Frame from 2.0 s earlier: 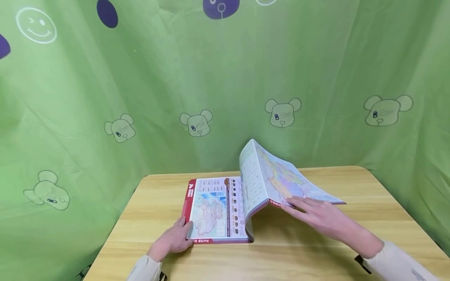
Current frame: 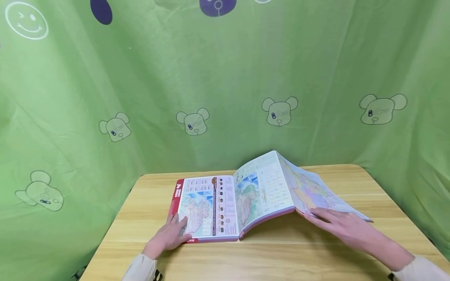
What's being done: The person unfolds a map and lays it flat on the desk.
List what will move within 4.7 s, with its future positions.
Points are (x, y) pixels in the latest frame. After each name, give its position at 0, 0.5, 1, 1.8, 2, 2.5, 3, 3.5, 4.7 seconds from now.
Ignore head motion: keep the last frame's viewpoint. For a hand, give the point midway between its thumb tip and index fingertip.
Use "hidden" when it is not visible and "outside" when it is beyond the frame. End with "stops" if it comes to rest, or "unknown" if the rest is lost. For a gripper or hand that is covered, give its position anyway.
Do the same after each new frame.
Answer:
right hand: (325, 218) (326, 218) (331, 221) (331, 224) (332, 224) (332, 225) (333, 225) (328, 224) (328, 225)

